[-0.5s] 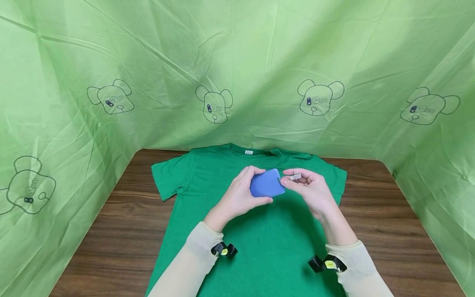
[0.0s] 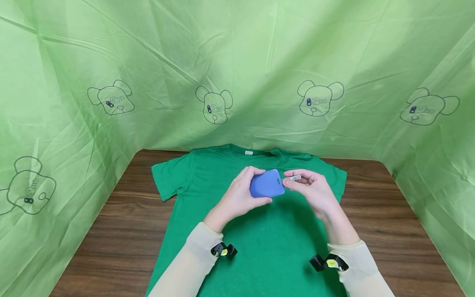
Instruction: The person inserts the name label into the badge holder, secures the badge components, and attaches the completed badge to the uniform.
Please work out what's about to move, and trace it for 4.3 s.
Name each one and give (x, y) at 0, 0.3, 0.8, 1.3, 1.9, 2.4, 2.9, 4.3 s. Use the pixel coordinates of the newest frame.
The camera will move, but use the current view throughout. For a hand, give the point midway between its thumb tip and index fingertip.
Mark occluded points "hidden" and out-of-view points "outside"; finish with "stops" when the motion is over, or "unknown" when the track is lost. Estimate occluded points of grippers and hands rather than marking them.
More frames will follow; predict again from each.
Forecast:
blue badge holder with metal clip: (267, 184) (268, 185) (265, 183) (264, 184) (283, 196) (270, 196) (270, 198) (268, 202)
right hand: (285, 179) (284, 180) (288, 173) (290, 176) (283, 183) (275, 185) stops

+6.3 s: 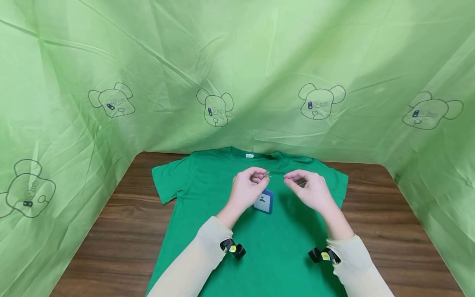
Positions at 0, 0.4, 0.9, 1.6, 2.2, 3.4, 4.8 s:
blue badge holder with metal clip: (263, 200) (263, 195) (262, 193) (263, 192) (264, 190) (264, 192) (263, 194)
left hand: (267, 176) (270, 168) (270, 166) (271, 165) (272, 165) (275, 169) (277, 173)
right hand: (284, 180) (283, 169) (283, 167) (281, 171) stops

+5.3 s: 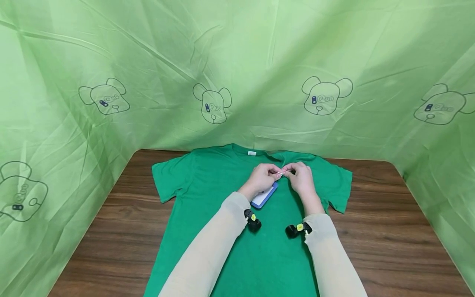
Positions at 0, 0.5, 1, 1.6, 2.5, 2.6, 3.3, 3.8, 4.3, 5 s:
blue badge holder with metal clip: (264, 196) (264, 195) (270, 196) (282, 200) stops

